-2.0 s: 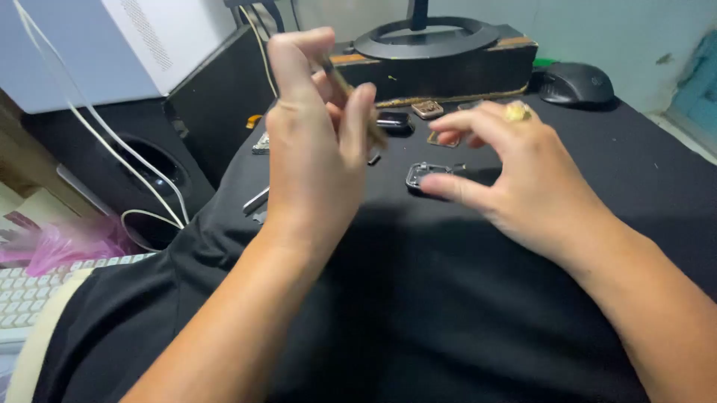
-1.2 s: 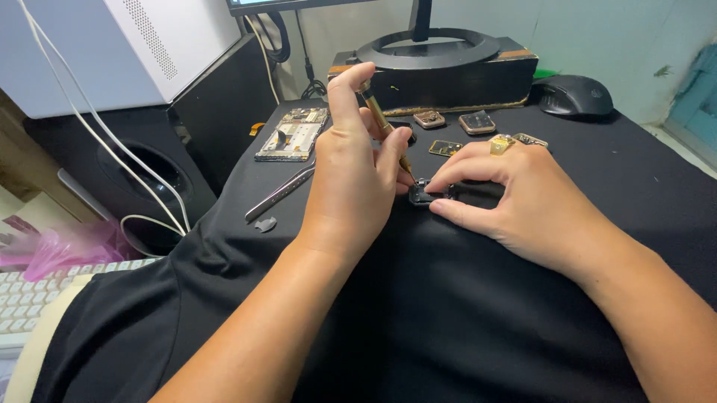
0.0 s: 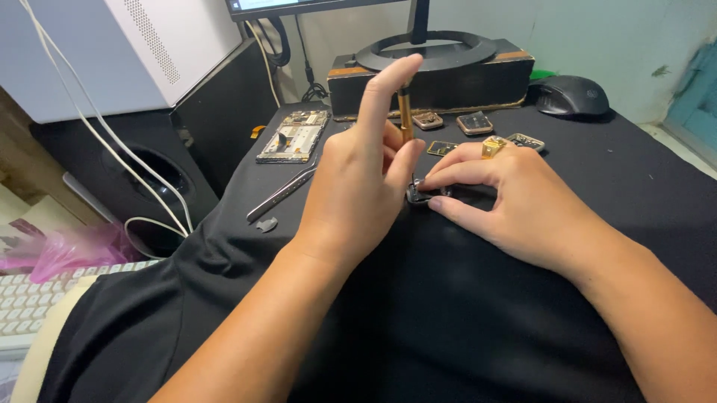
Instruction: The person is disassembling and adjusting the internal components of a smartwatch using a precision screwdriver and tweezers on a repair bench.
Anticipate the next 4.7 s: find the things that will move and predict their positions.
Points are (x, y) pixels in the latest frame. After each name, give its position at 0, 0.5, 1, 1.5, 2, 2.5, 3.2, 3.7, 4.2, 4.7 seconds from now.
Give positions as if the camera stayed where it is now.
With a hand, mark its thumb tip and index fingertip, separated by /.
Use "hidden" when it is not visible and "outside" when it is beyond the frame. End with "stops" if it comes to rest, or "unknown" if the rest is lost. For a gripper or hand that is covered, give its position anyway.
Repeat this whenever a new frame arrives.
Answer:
gold precision screwdriver: (407, 123) (402, 122) (400, 122) (398, 124) (396, 124) (393, 126) (393, 124) (396, 123) (396, 123) (387, 124)
left hand: (414, 150)/(413, 62) (407, 144)/(404, 55) (408, 144)/(402, 59) (407, 143)/(400, 61) (409, 149)/(397, 63) (405, 149)/(388, 64) (403, 153)/(389, 63) (405, 153)/(395, 58) (407, 153)/(390, 59) (403, 152)/(377, 62)

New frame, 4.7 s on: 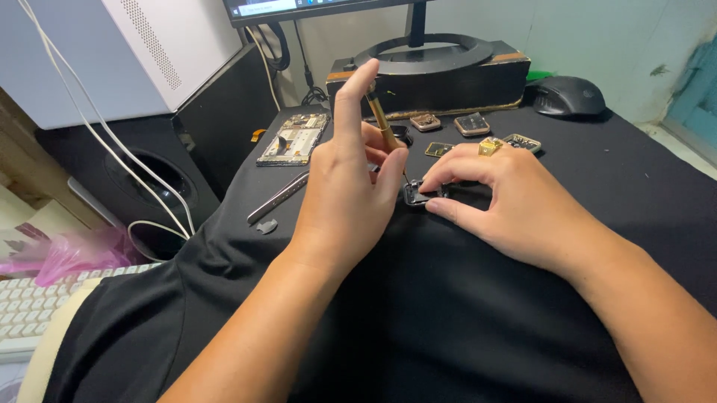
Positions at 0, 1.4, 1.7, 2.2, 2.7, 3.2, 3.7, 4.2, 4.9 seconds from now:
gold precision screwdriver: (384, 128) (414, 165) (416, 172) (416, 171) (417, 178) stops
left hand: (400, 154)/(373, 66) (406, 180)/(431, 147) (407, 184)/(432, 143) (411, 190)/(433, 140) (416, 189)/(435, 144) (401, 189)/(435, 139) (417, 187)/(436, 145) stops

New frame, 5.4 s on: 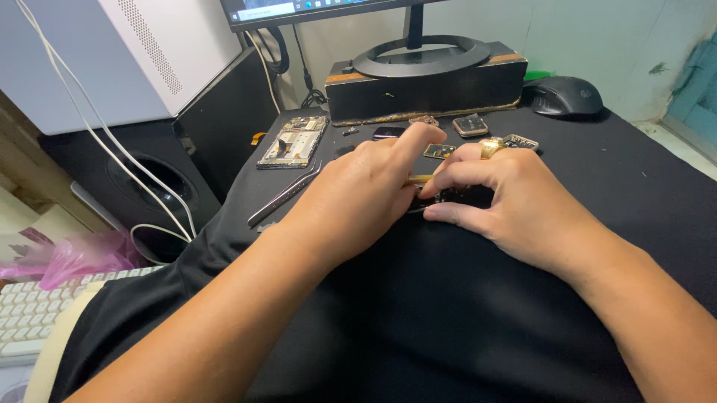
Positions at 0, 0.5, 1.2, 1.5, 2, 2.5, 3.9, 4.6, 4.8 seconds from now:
gold precision screwdriver: (414, 179) (412, 178) (404, 177) (398, 172) (337, 155) (362, 156) (366, 143) (292, 152) (266, 184)
curved metal tweezers: (285, 197) (285, 197) (285, 197) (285, 197) (285, 197) (285, 197) hidden (316, 173) (292, 184)
left hand: (413, 190)/(435, 145) (412, 191)/(428, 139) (405, 192)/(427, 133) (407, 179)/(418, 158) (320, 114)/(350, 145) (370, 142)/(369, 151) (376, 155)/(357, 160) (313, 162)/(294, 176) (288, 197)/(278, 193)
right hand: (426, 217)/(423, 204) (419, 218)/(425, 202) (426, 215)/(436, 186) (427, 216)/(438, 178) (429, 216)/(429, 181) (428, 220)/(433, 181) (432, 221)/(432, 197) stops

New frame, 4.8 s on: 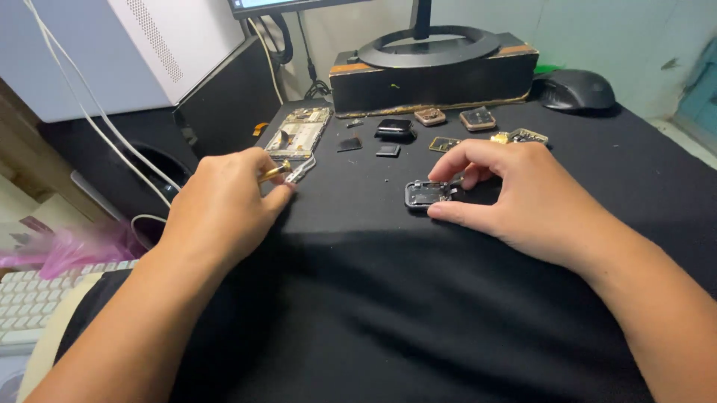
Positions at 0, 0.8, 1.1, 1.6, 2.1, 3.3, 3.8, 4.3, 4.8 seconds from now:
gold precision screwdriver: (267, 176) (352, 141) (369, 138) (372, 139) (374, 141) (384, 137) (400, 139) (402, 129) (406, 125)
left hand: (290, 189)/(279, 185) (332, 116)/(353, 132) (382, 142)/(338, 101) (384, 144)/(344, 86) (384, 147)/(345, 88) (394, 159)/(366, 81) (402, 161)/(390, 73) (412, 153)/(402, 74) (414, 147)/(408, 62)
right hand: (435, 215)/(434, 190) (434, 212)/(424, 176) (430, 211)/(426, 192) (431, 210)/(425, 194) (434, 209)/(425, 193) (432, 210)/(432, 194) (432, 210)/(432, 196) (434, 209)/(429, 195) (433, 209)/(426, 194)

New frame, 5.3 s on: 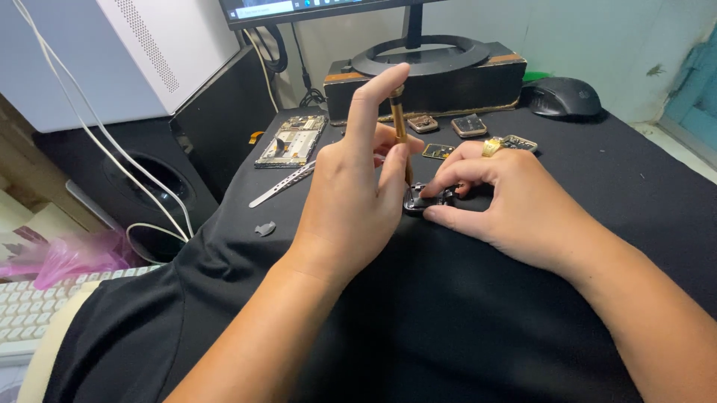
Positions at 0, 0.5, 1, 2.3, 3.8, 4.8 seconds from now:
gold precision screwdriver: (400, 132) (397, 133) (399, 134) (396, 134) (352, 125) (345, 127)
left hand: (398, 152)/(403, 73) (406, 152)/(399, 78) (410, 159)/(400, 73) (396, 161)/(393, 73) (373, 146)/(320, 64) (366, 140)/(336, 96)
right hand: (428, 218)/(419, 203) (426, 216)/(418, 203) (426, 215)/(420, 202) (427, 216)/(420, 204) (428, 216)/(420, 202) (433, 216)/(423, 174)

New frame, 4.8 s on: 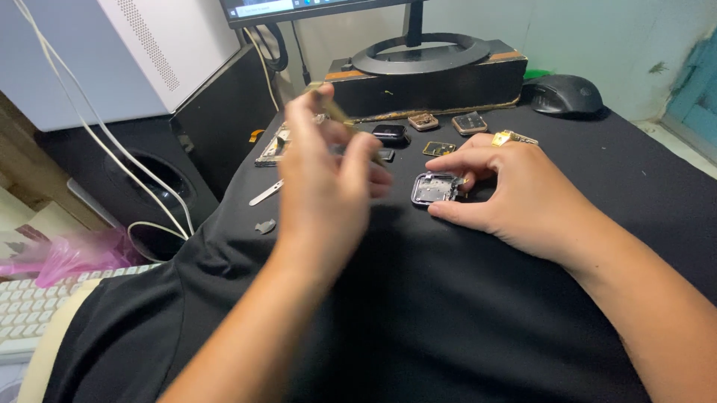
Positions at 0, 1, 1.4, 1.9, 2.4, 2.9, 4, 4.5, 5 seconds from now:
gold precision screwdriver: (345, 124) (398, 143) (397, 146) (411, 136) (404, 140) stops
left hand: (366, 137)/(336, 93) (404, 162)/(392, 82) (407, 165)/(395, 86) (415, 155)/(426, 78) (415, 156)/(413, 80) (413, 155)/(413, 70) stops
right hand: (433, 213)/(424, 172) (434, 210)/(422, 173) (435, 209)/(423, 173) (436, 212)/(429, 174) (434, 216)/(461, 194) (432, 214)/(430, 189) (431, 212)/(430, 200) stops

